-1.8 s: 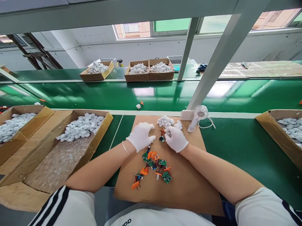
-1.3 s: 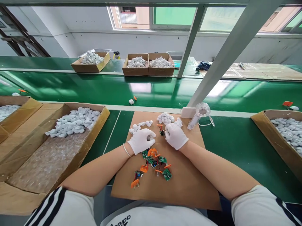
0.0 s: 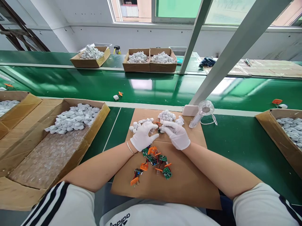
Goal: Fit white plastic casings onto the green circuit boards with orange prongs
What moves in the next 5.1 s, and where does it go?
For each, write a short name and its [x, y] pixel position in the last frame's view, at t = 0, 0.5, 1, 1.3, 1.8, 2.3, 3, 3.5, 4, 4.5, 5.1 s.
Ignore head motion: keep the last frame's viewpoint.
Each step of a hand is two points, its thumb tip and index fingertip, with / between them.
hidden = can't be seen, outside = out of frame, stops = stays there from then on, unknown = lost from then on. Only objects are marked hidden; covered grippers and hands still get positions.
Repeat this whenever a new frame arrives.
green circuit board with orange prongs: [159, 127] [161, 130] [155, 132] [154, 136] [153, 137] [154, 139] [154, 142] [154, 142] [154, 145] stops
left hand: [157, 135]/[157, 128] [165, 133]/[160, 128] [154, 137]/[158, 130] [156, 141]/[157, 134] [154, 140]/[156, 132] [157, 143]/[157, 135] [160, 146]/[159, 140] [161, 149]/[160, 138] [164, 149]/[162, 141] [162, 146]/[161, 139] [163, 147]/[163, 140]
right hand: [163, 129]/[162, 124] [166, 125]/[168, 125] [167, 125]/[167, 124] [165, 129]/[164, 125] [163, 137]/[163, 131] [162, 140]/[161, 138] [162, 143]/[158, 136] [161, 146]/[157, 138] [162, 148]/[160, 140] [164, 145]/[156, 138] [162, 146]/[157, 141]

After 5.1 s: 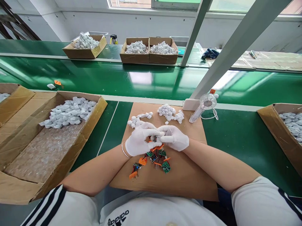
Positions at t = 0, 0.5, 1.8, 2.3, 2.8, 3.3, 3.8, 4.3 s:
green circuit board with orange prongs: [154, 139] [153, 137] [154, 142] [155, 140] [158, 144] [158, 145] [152, 140] [153, 145]
white plastic casing: hidden hidden hidden hidden hidden hidden [159, 137] [158, 144]
left hand: [161, 142]/[162, 135] [160, 140]/[163, 132] [160, 141]/[162, 139] [161, 141]/[161, 136] [163, 146]/[163, 144] [164, 146]/[165, 145] [162, 140]/[162, 132] [162, 141]/[161, 139]
right hand: [161, 141]/[156, 136] [160, 137]/[158, 135] [160, 145]/[155, 137] [160, 143]/[159, 137] [152, 154]/[159, 148] [153, 154]/[153, 144] [160, 143]/[158, 139] [162, 150]/[158, 140]

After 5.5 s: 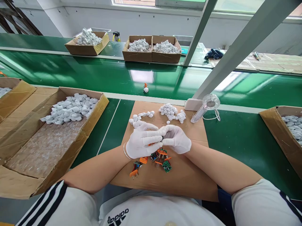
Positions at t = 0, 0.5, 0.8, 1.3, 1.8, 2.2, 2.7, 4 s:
green circuit board with orange prongs: [156, 143] [156, 142] [156, 141] [156, 138] [153, 141] [154, 140] [155, 136] [146, 107]
white plastic casing: [159, 139] [159, 139] [159, 138] [158, 136] [161, 135] [161, 137] [160, 135] [139, 102]
left hand: [162, 142]/[164, 141] [163, 141]/[164, 138] [162, 139]/[166, 133] [164, 141]/[162, 129] [162, 146]/[162, 142] [162, 148]/[159, 148] [162, 139]/[164, 131] [145, 103]/[143, 100]
right hand: [165, 143]/[164, 135] [165, 141]/[165, 135] [164, 138]/[166, 134] [160, 137]/[156, 134] [160, 144]/[157, 145] [156, 149]/[163, 148] [157, 134]/[156, 138] [168, 126]/[164, 122]

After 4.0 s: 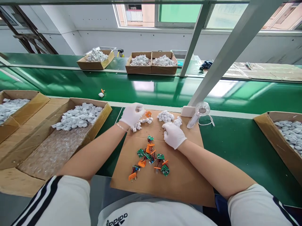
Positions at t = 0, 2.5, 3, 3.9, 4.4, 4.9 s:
green circuit board with orange prongs: [146, 114] [90, 92] stops
green circuit board with orange prongs: [151, 143] [157, 132] [157, 129] [159, 129] [161, 128] [159, 129]
white plastic casing: [140, 110] [84, 93] stops
left hand: [144, 110]/[143, 108] [159, 134]/[159, 130] [156, 129]/[157, 126] [159, 130]/[160, 127] [162, 135]/[162, 133] [157, 129]/[158, 125]

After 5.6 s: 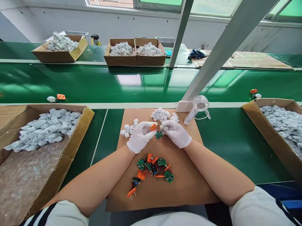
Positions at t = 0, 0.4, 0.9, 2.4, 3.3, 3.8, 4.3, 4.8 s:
green circuit board with orange prongs: [158, 132] [162, 134] [158, 133] [156, 132] [157, 139] [158, 141] stops
left hand: [158, 132]/[155, 126] [162, 140]/[161, 125] [161, 139]/[161, 126] [161, 134]/[159, 127] [162, 142]/[161, 132] [163, 146]/[162, 135] [162, 142]/[163, 135] [161, 142]/[162, 134]
right hand: [164, 131]/[163, 127] [164, 136]/[161, 135] [159, 143]/[159, 135] [165, 134]/[162, 126] [161, 138]/[162, 135] [160, 141]/[163, 135] [159, 142]/[161, 133] [160, 141]/[158, 131]

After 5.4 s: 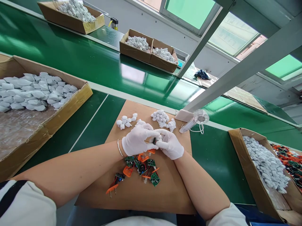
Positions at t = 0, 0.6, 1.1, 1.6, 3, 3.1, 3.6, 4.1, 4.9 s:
green circuit board with orange prongs: [155, 142] [154, 143] [154, 145] [151, 148] [150, 147] [150, 148] [157, 148] [160, 148] [162, 140]
white plastic casing: hidden hidden hidden hidden [155, 146] [155, 146] [156, 147] [162, 142] [158, 141]
left hand: [158, 145]/[159, 139] [159, 148]/[158, 141] [156, 147]/[160, 142] [159, 147]/[159, 148] [159, 143]/[163, 142] [160, 145]/[163, 144] [162, 152]/[168, 142] [162, 147]/[170, 143] [161, 145]/[167, 136]
right hand: [156, 143]/[152, 134] [156, 144]/[152, 136] [156, 146]/[151, 136] [150, 153]/[151, 147] [156, 146]/[152, 144] [161, 146]/[154, 146] [162, 148]/[162, 141] [163, 148]/[163, 140] [159, 147]/[158, 140]

